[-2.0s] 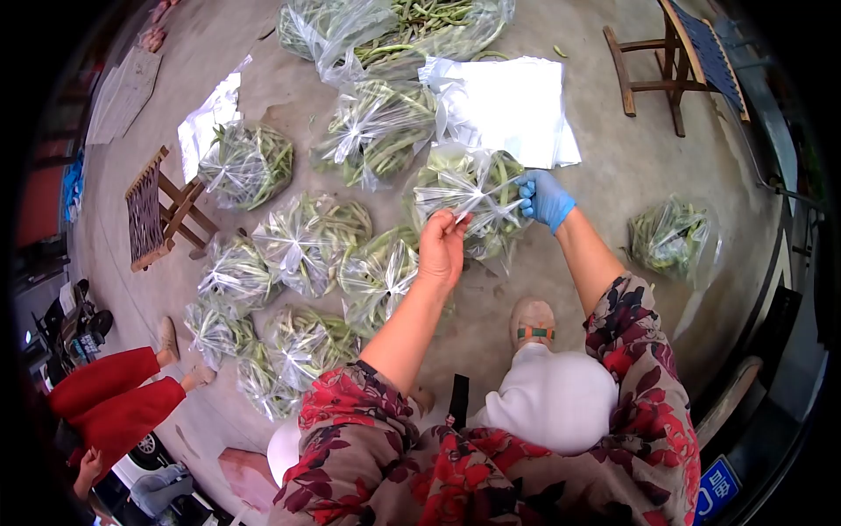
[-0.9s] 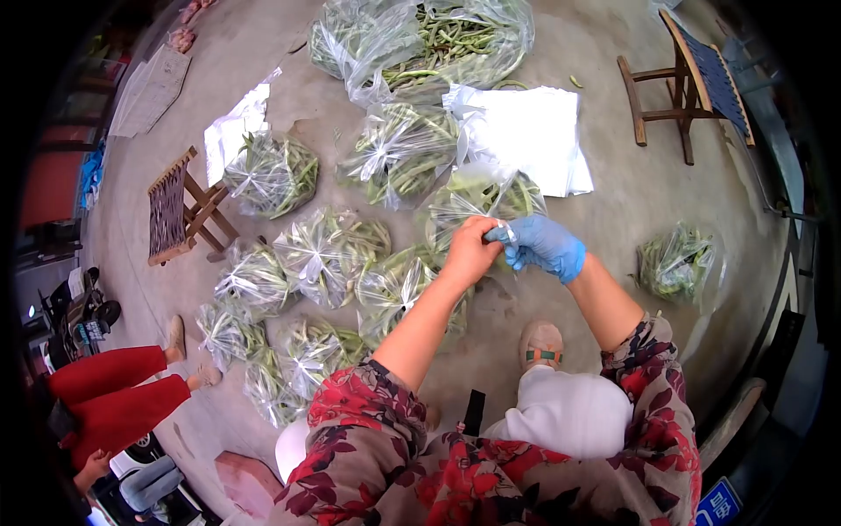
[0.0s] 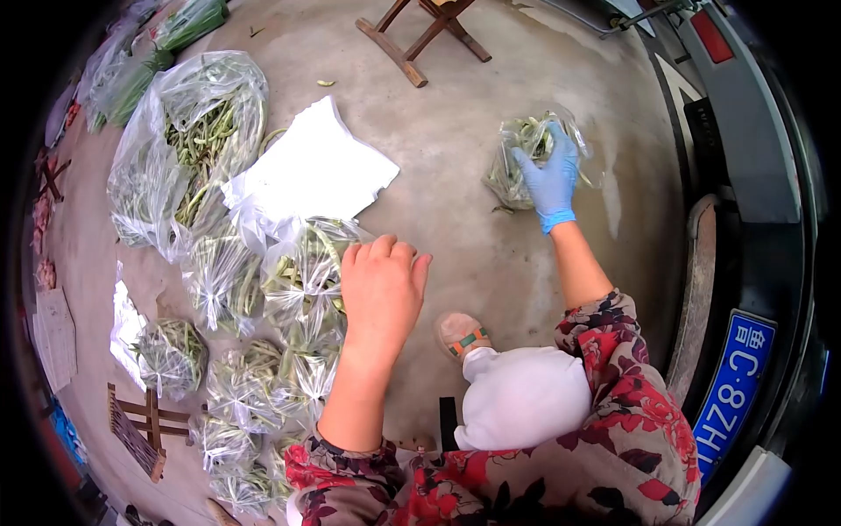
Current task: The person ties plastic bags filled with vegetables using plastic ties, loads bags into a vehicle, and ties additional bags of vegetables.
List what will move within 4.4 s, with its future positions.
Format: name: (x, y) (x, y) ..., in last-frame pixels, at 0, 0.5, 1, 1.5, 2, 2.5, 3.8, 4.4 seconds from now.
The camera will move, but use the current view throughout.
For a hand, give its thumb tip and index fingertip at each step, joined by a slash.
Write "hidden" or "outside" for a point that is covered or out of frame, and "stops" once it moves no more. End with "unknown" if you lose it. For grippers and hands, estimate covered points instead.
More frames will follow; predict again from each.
clear bag of green and brownish beans: (532, 160) (484, 166) (385, 279) (397, 264) (390, 263) (383, 259) outside (186, 459)
left hand: (420, 262)/(408, 254) (456, 254)/(450, 244) (350, 287)/(358, 276) (340, 274)/(346, 255) (341, 270)/(356, 252) (413, 263)/(421, 265) (164, 486)/(171, 471) (174, 417)/(182, 403)
right hand: (514, 154)/(541, 132) (517, 143)/(514, 165) (469, 222)/(442, 222) (472, 218)/(440, 213) (445, 239)/(417, 228) (415, 287)/(414, 286) (167, 477)/(183, 479) (170, 306)/(174, 297)

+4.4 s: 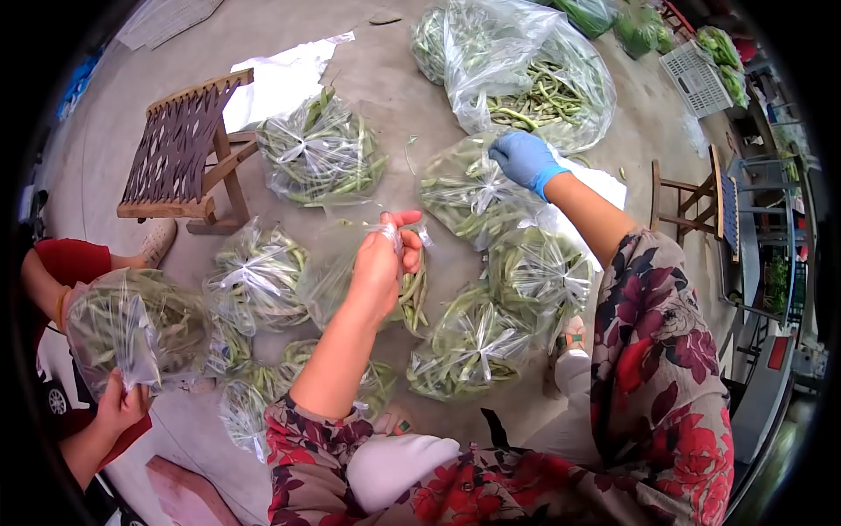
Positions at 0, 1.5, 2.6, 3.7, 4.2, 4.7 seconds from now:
clear bag of green and brownish beans: (361, 276) (394, 300) (369, 306) (361, 327) (375, 305) (378, 314)
handful of green beans: hidden (581, 34) (349, 279) hidden hidden hidden
long brownish bean pod: hidden hidden hidden (417, 318) (417, 318) (389, 304)
left hand: (385, 214)/(415, 220) (335, 309)/(346, 295) (307, 339)/(303, 305) (265, 355)/(265, 328) (298, 343)/(294, 320) (310, 347)/(308, 318)
right hand: (495, 153)/(498, 153) (608, 42)/(596, 23) (375, 319)/(343, 299) (414, 200)/(408, 225) (435, 259)/(420, 225) (446, 265)/(441, 256)

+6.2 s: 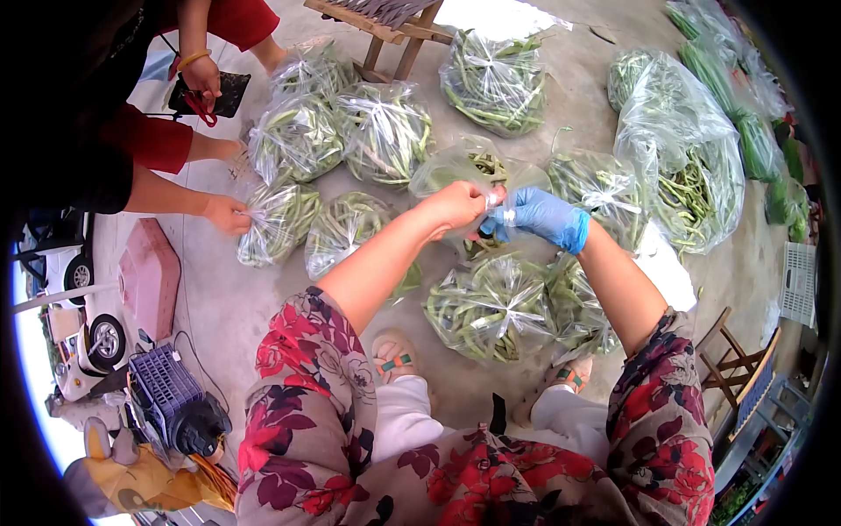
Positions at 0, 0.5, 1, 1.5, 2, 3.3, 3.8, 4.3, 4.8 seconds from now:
clear bag of green and brownish beans: (480, 191) (490, 194) (489, 194) (481, 191) (484, 192) (484, 188) (482, 197) (482, 173) (510, 162)
left hand: (505, 196)/(496, 208) (488, 191)/(496, 195) (449, 196)/(450, 208) (444, 189)/(445, 202) (435, 170)/(442, 179) (492, 223)/(506, 195) (450, 197)/(445, 203) (448, 185)/(431, 181) (584, 242)/(558, 211)
right hand: (496, 216)/(488, 217) (517, 196)/(507, 195) (546, 174)/(539, 179) (511, 167)/(512, 184) (498, 181)/(500, 189) (500, 206)/(487, 215) (516, 191)/(515, 199) (538, 159)/(538, 152) (651, 298)/(653, 304)

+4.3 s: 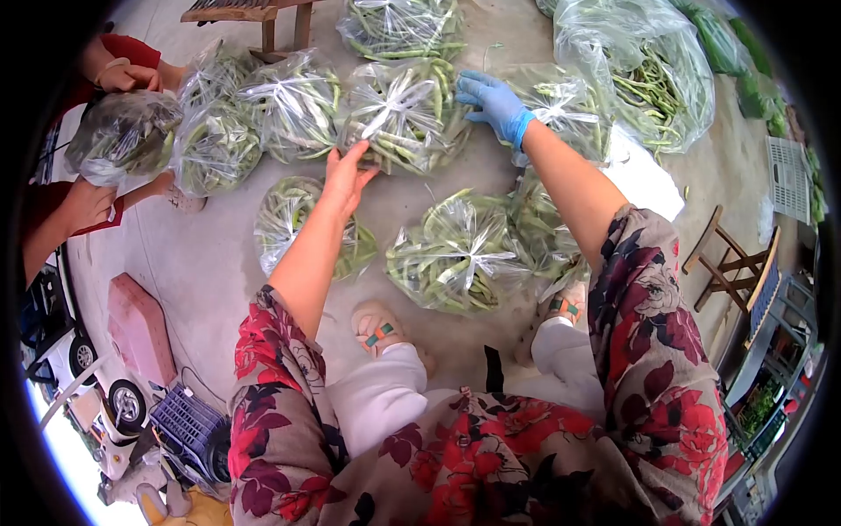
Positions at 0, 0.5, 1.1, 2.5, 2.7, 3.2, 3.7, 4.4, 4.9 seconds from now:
knotted clear bag of green beans: (545, 230) (545, 230) (504, 164) (509, 129) stops
large clear sack of green beans: (633, 72) (633, 72) (633, 72) (633, 72) (633, 72) (633, 72) (633, 72) (626, 51) (639, 45)
empty thin plastic bag: hidden hidden (589, 181) (589, 181) (582, 198) (576, 210) (624, 206) (603, 200) (603, 200)
short green bean piece: hidden hidden (695, 142) (695, 142) (695, 142) (695, 142) (695, 142) (732, 134) (752, 130)
left hand: (367, 141)/(354, 141) (540, 162)/(502, 134) (527, 43)/(508, 31) (585, 161)/(579, 154) (601, 173)/(604, 159) (598, 183)/(594, 176) (622, 162)/(617, 152) (615, 153)/(614, 151) (618, 143)/(619, 144)
right hand: (459, 83)/(461, 76) (634, 209)/(637, 215) (585, 193)/(559, 202) (640, 132)/(642, 130) (604, 182)/(606, 180) (607, 157)/(607, 154) (668, 146)/(672, 135) (660, 138)/(651, 139) (718, 124)/(708, 127)

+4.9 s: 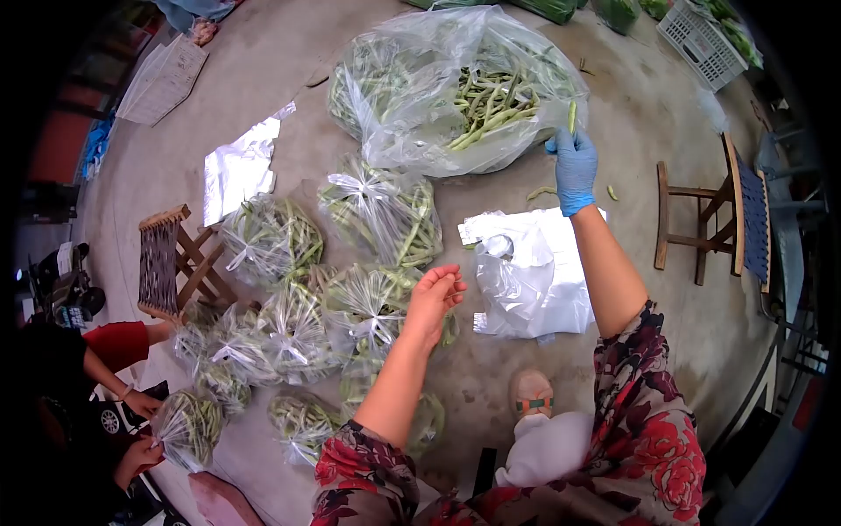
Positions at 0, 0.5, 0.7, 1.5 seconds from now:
left hand: (451, 276)/(457, 270) (409, 296)/(418, 289) (347, 309)/(355, 300) outside
right hand: (556, 129)/(550, 144) (479, 131)/(473, 146) (354, 243)/(353, 248) outside

